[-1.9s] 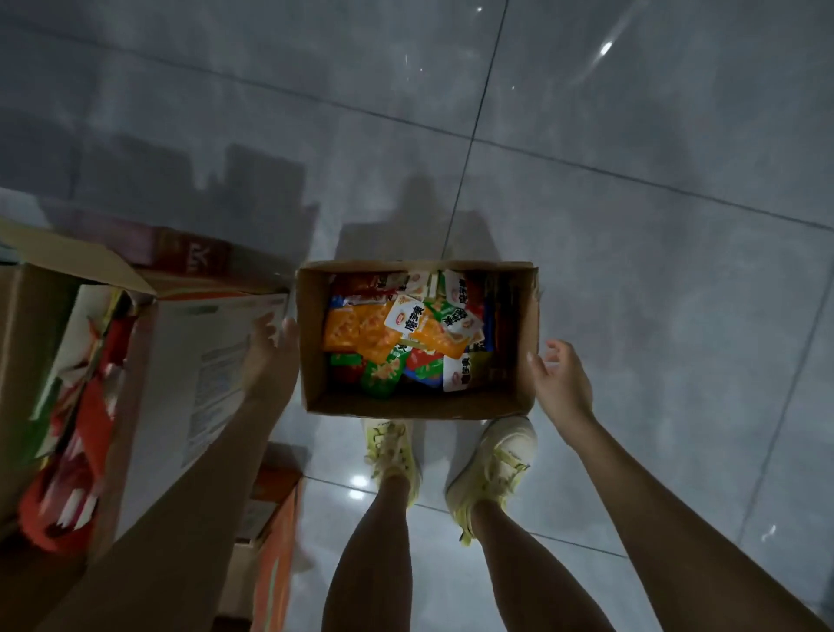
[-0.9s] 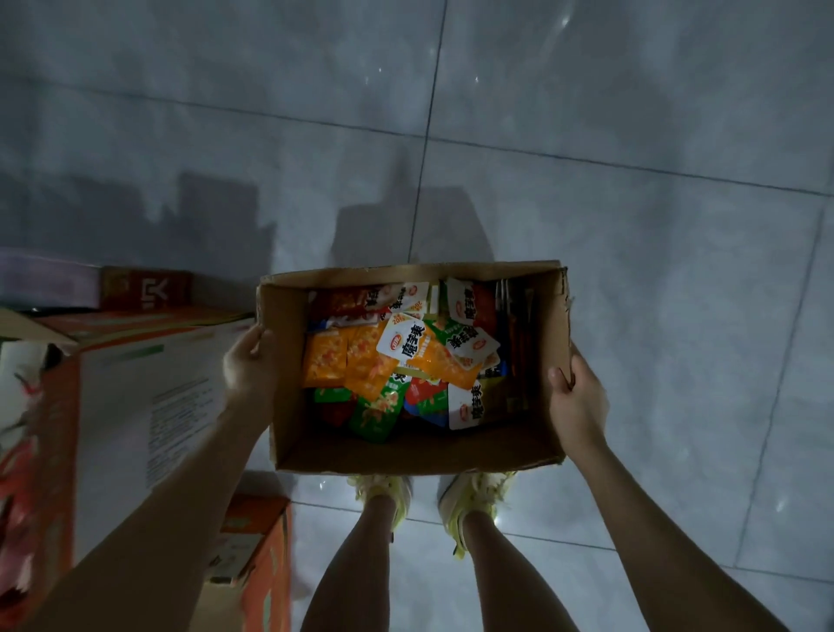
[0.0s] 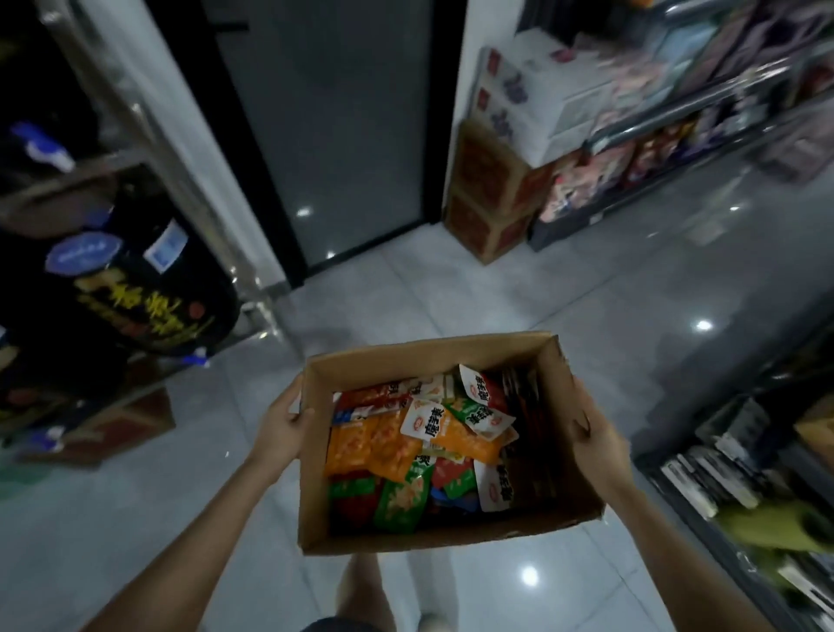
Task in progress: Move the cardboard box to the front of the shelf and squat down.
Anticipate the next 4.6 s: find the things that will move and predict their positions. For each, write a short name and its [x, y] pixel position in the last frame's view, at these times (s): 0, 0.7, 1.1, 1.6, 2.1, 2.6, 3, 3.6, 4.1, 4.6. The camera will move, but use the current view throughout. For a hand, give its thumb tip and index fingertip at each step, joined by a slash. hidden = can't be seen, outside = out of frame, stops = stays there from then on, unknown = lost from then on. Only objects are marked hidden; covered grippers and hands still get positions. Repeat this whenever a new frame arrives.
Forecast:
open cardboard box: [443, 443] [622, 252] [706, 180] [806, 119] outside outside outside outside outside outside
left hand: [313, 407]/[306, 366] [550, 178]/[556, 156] [650, 112]/[655, 97] [761, 59]/[766, 50] outside outside outside outside outside outside
right hand: [577, 421]/[574, 378] [753, 299]/[778, 255] [820, 215]/outside outside outside outside outside outside outside outside

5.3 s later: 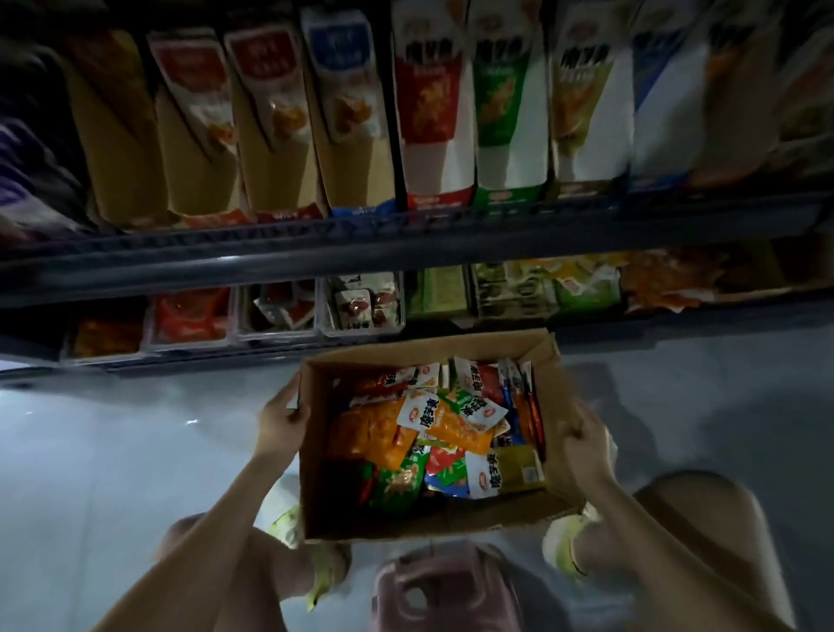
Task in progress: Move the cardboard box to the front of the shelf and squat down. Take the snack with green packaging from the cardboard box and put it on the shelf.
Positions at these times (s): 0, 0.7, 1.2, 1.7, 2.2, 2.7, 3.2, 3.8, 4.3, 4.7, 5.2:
open cardboard box: [438, 435] [429, 414] [426, 411] [427, 408] [429, 412] [431, 422] stops
green snack packet: [473, 408] [473, 408] [473, 408] [473, 408] [446, 399] [436, 438] [308, 441] [314, 428] [366, 437] [358, 438] [349, 425]
green snack packet: [400, 478] [400, 478] [400, 478] [400, 478] [400, 478] [400, 478] [400, 478] [406, 452] [418, 456] [362, 462] [358, 439]
left hand: [301, 409]/[299, 372] [339, 397]/[338, 381] [331, 430]/[330, 410] [336, 431]/[332, 414] [337, 436]/[331, 419] [415, 451]/[403, 411] [311, 440]/[310, 434] [316, 427]/[312, 420] [363, 434]/[363, 426] [366, 438]/[356, 429] [360, 424]/[350, 415]
right hand: [570, 428]/[563, 401] [515, 406]/[509, 391] [496, 421]/[508, 402] [468, 428]/[471, 408] [449, 412]/[450, 401] [447, 421]/[439, 423] [414, 438]/[421, 443] [410, 437]/[430, 426] [434, 422]/[438, 415] [446, 417]/[448, 411] [437, 425]/[440, 405]

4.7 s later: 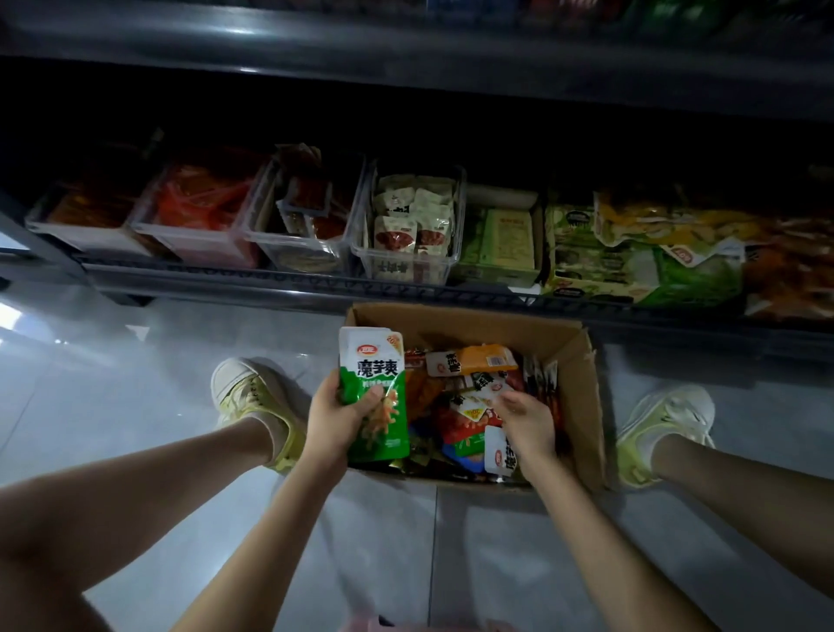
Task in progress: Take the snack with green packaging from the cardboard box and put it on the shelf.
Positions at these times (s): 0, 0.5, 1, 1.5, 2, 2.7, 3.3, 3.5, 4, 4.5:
green snack packet: [375, 395] [370, 384] [381, 385] [408, 364] [549, 147] outside outside outside outside outside
green snack packet: [485, 395] [484, 393] [478, 399] [538, 385] outside outside outside outside outside hidden
left hand: [381, 389]/[369, 375] [374, 376]/[363, 364] [385, 375]/[373, 361] [415, 355]/[405, 337] [564, 129]/[550, 96] outside outside outside outside outside
right hand: [491, 397]/[493, 393] [469, 417]/[476, 396] [469, 411]/[494, 400] [555, 394]/[571, 364] outside outside outside outside outside outside

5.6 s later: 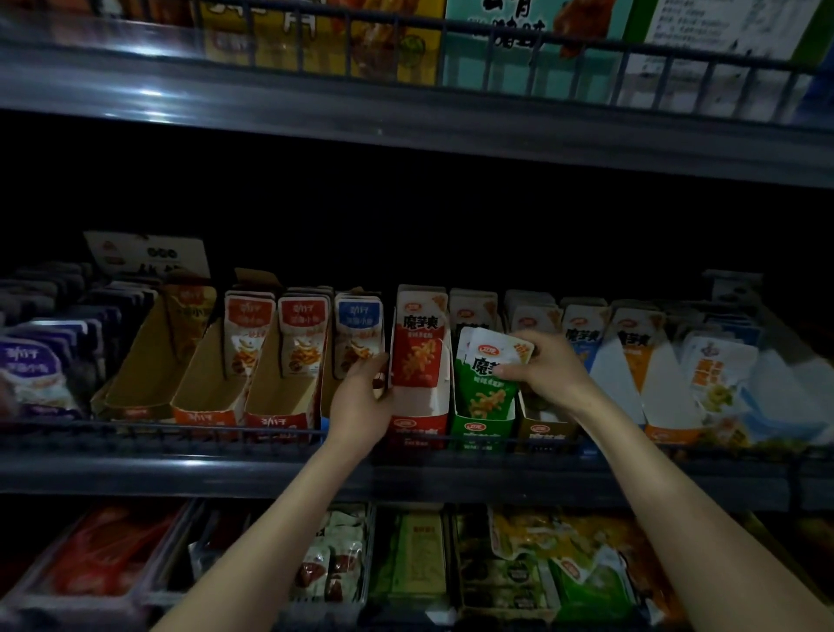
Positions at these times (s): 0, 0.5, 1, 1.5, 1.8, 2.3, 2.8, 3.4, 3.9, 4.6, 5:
green snack packet: [489, 375] [481, 362] [476, 354] [474, 353] [476, 353] [475, 377] stops
left hand: [395, 385]/[386, 349] [394, 388]/[389, 352] [392, 389]/[389, 352] [392, 388]/[389, 351] [392, 386]/[387, 350] [278, 624]/[295, 587] outside outside outside outside outside
right hand: [490, 370]/[494, 345] [482, 336]/[495, 315] [486, 344]/[497, 318] [480, 347]/[490, 302] [484, 337]/[502, 300] [449, 624]/[447, 607] outside outside outside outside outside

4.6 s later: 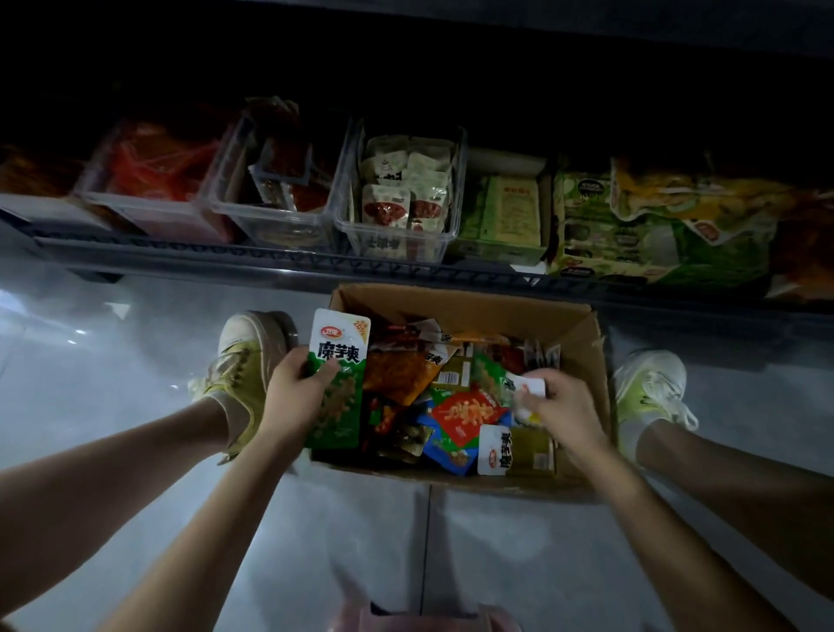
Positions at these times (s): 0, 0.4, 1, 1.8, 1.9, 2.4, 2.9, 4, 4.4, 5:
green snack packet: [338, 379] [393, 367] [301, 376] [329, 373] [331, 374] [363, 351] [419, 117] hidden hidden hidden
green snack packet: [508, 388] [453, 409] [327, 369] [357, 363] [361, 363] [398, 334] [475, 95] outside outside outside
green snack packet: hidden hidden [448, 411] [470, 413] [478, 416] [570, 326] outside outside outside outside
left hand: [333, 354]/[335, 350] [390, 353]/[395, 347] [315, 357]/[311, 359] [345, 353]/[340, 349] [349, 353]/[344, 349] [380, 327]/[376, 317] [436, 72]/[440, 39] outside outside outside
right hand: [512, 397]/[513, 380] [477, 369]/[469, 364] [471, 420]/[464, 395] [454, 435]/[487, 405] [467, 430]/[486, 406] [548, 373]/[553, 332] outside outside outside outside

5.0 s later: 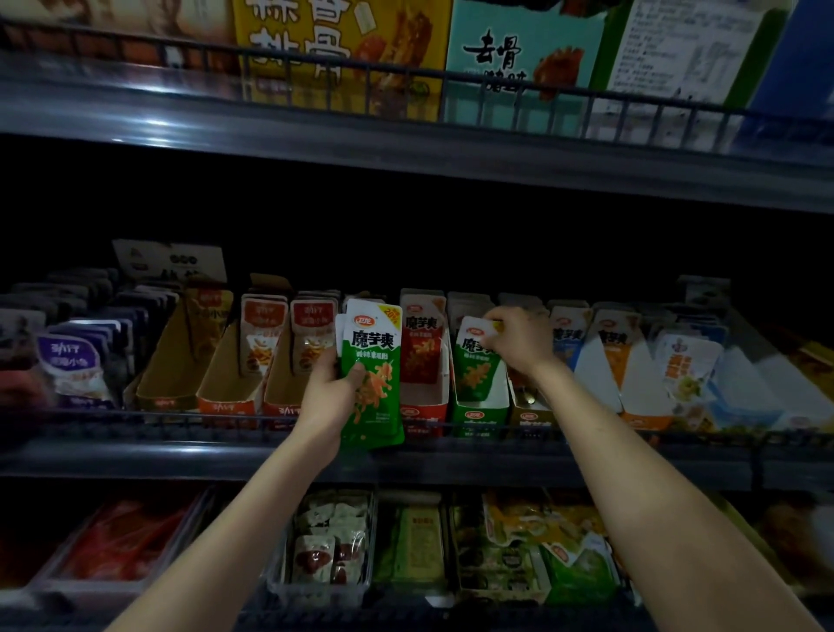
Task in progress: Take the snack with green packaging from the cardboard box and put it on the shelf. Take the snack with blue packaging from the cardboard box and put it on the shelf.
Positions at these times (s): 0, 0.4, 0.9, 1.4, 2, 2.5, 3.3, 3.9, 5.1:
green snack packet: [373, 373] [370, 370] [380, 374] [453, 389] [486, 352] [479, 363] [475, 359] [474, 357] hidden
left hand: [359, 361]/[357, 342] [357, 357]/[355, 338] [368, 364]/[369, 343] [443, 390]/[441, 353] [408, 396]/[379, 359] [401, 391]/[386, 358] [402, 391]/[390, 359] [401, 391]/[390, 359] outside
right hand: [480, 333]/[482, 316] [481, 335]/[492, 321] [469, 326]/[486, 313] [466, 374]/[469, 362] [494, 341]/[499, 335] [487, 354]/[491, 326] [470, 349]/[490, 318] [473, 347]/[491, 315] outside

